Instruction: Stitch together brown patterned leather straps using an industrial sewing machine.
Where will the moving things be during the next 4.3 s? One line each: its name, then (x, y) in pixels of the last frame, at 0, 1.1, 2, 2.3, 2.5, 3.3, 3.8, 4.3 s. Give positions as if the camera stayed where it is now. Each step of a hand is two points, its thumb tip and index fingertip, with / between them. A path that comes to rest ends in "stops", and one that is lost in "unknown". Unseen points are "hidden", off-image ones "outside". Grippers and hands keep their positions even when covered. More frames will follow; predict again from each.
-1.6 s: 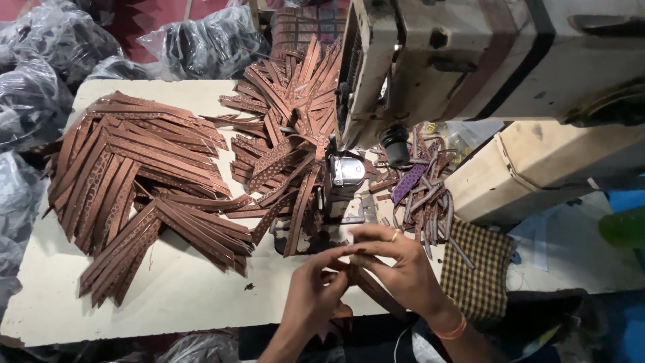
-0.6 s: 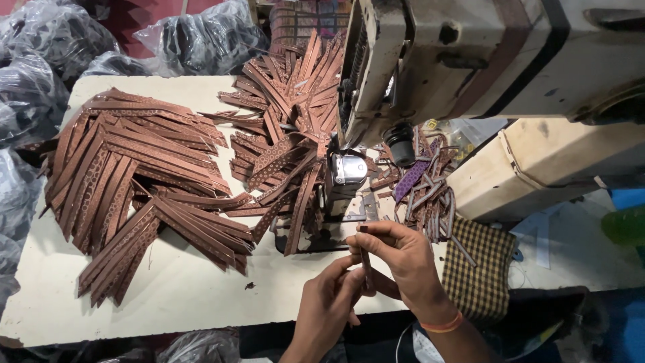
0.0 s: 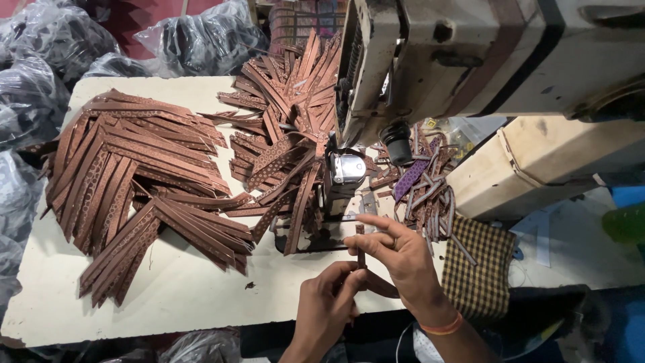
brown V-shaped leather strap: (366, 274) (349, 246) (332, 186) (335, 185) (336, 184) (333, 182) (339, 169) (338, 168)
left hand: (363, 278)/(366, 274) (349, 246)/(339, 242) (336, 181)/(325, 175) (335, 182)/(323, 176) (331, 183)/(323, 178) (335, 189)/(328, 176) (341, 187)/(331, 180) (333, 188)/(331, 170)
right hand: (359, 243)/(357, 215) (350, 271)/(349, 246) (334, 198)/(333, 172) (338, 199)/(336, 175) (345, 204)/(341, 174) (339, 204)/(342, 193) (351, 183)/(339, 172) (360, 182)/(353, 169)

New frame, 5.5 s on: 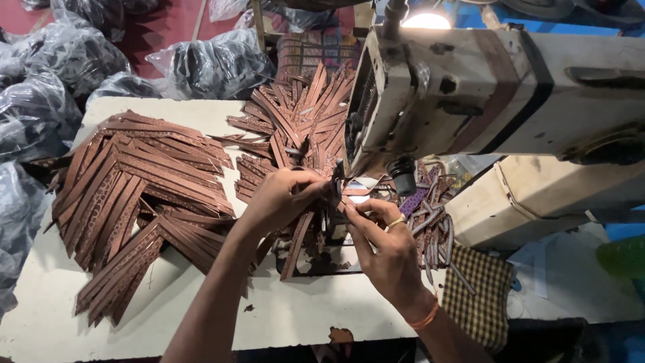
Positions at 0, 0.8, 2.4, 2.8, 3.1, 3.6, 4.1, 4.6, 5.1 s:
brown V-shaped leather strap: (334, 194) (331, 196) (325, 169) (304, 173) stops
brown V-shaped leather strap: (160, 222) (160, 222) (160, 222) (160, 222) (160, 222) (152, 236) (256, 254) (312, 273) (348, 274)
thin brown leather strip: hidden hidden (416, 267) (416, 267) (403, 267) (385, 271) (370, 268) (375, 274) (346, 278)
left hand: (327, 185)/(327, 192) (344, 224)/(345, 201) (316, 179)/(322, 189) (300, 216)/(299, 214) (203, 250)/(205, 246) (148, 248)/(127, 239) (247, 269)/(258, 253) (302, 277)/(314, 264) (342, 278)/(347, 267)
right hand: (352, 226)/(345, 207) (373, 220)/(355, 189) unknown

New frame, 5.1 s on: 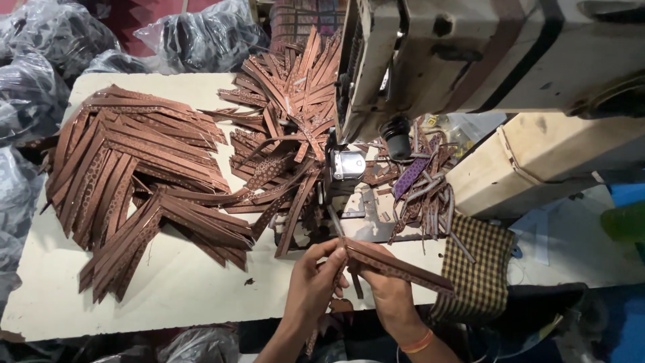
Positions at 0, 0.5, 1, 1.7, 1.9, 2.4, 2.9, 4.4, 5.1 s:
brown V-shaped leather strap: (348, 248) (327, 228) (338, 236) (363, 272) (363, 277) (363, 277) (363, 275) (343, 187) (332, 176)
thin brown leather strip: (347, 252) (332, 254) (342, 255) (359, 256) (358, 253) (356, 254) (357, 254) (341, 187) (333, 198)
left hand: (343, 254)/(348, 244) (325, 236)/(328, 226) (331, 241)/(336, 228) (352, 275)/(363, 266) (356, 278)/(360, 269) (356, 281)/(355, 267) (355, 279)/(356, 271) (344, 187)/(329, 180) (340, 180)/(329, 175)
right hand: (354, 263)/(346, 246) (356, 307)/(351, 300) (356, 294)/(356, 274) (360, 267)/(356, 260) (360, 262)/(355, 251) (360, 253)/(357, 246) (359, 249)/(364, 235) (348, 219)/(354, 184) (343, 201)/(340, 173)

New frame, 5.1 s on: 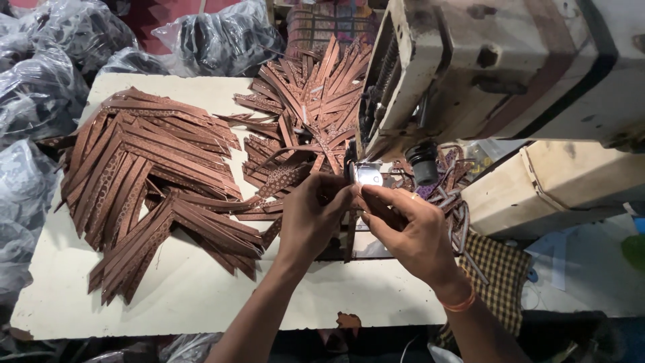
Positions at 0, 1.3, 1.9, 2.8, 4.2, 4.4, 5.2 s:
brown V-shaped leather strap: (358, 196) (363, 198) (361, 179) (351, 186) (331, 184) (332, 175) (307, 158)
thin brown leather strip: (353, 214) (356, 212) (360, 204) (375, 173) hidden hidden hidden
left hand: (358, 192)/(345, 185) (358, 197)/(348, 182) (360, 197)/(350, 166) (343, 174)/(341, 176) (350, 197)/(350, 173) (336, 172)/(352, 191) (298, 199)/(287, 189)
right hand: (361, 215)/(360, 187) (369, 212)/(369, 205) (375, 192)/(365, 185) (365, 209)/(359, 195) (561, 186)/(566, 163) unknown

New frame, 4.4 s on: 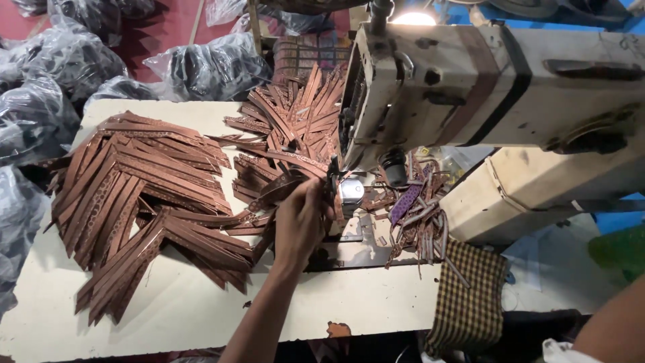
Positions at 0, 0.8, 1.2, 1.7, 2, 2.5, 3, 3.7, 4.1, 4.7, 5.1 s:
brown V-shaped leather strap: (314, 183) (292, 165) stops
brown V-shaped leather strap: (163, 220) (163, 220) (163, 220) (163, 220) (163, 220) (163, 220) (163, 224) (340, 262) (352, 256) (346, 249) (370, 274)
thin brown leather strip: hidden (380, 248) (368, 265) (356, 278) (338, 269) (308, 273) (349, 281) (342, 277) (349, 280) (344, 273) (356, 263)
left hand: (319, 183)/(334, 201) (285, 209)/(274, 202) (297, 260)/(302, 272) (340, 268)/(354, 281) (334, 271)/(343, 275) (307, 274)/(309, 273) (171, 240)/(158, 230) (338, 272)/(343, 264) (348, 270)/(344, 262) (336, 259)/(335, 250) (345, 275)/(352, 267)

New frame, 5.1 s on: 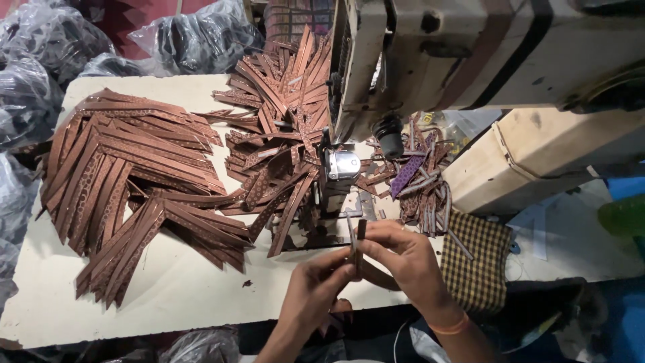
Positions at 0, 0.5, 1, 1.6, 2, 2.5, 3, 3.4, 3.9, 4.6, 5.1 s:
brown V-shaped leather strap: (361, 267) (362, 270) (362, 273) (364, 270) (352, 253) (334, 181) (331, 174) (329, 172) (323, 175) (322, 156) (310, 161)
thin brown leather strip: (358, 245) (358, 246) (357, 248) (357, 243) (348, 239) (330, 196) (330, 198) (332, 198) (335, 205) (334, 190) (349, 156)
left hand: (346, 257)/(353, 248) (356, 271)/(358, 258) (358, 276)/(358, 265) (358, 276)/(354, 273) (347, 255)/(340, 251) (336, 183)/(325, 181) (334, 177)/(324, 172) (330, 176)/(320, 172) (332, 177)/(328, 174) (334, 181)/(326, 165) (325, 184)/(323, 185)
right hand: (360, 264)/(351, 255) (359, 246)/(354, 245) (360, 250)/(363, 240) (356, 237)/(365, 222) (356, 274)/(351, 261) (344, 212)/(343, 180) (339, 199)/(334, 168) (341, 200)/(334, 169) (332, 197)/(326, 203) (345, 174)/(330, 160) (345, 200)/(338, 175)

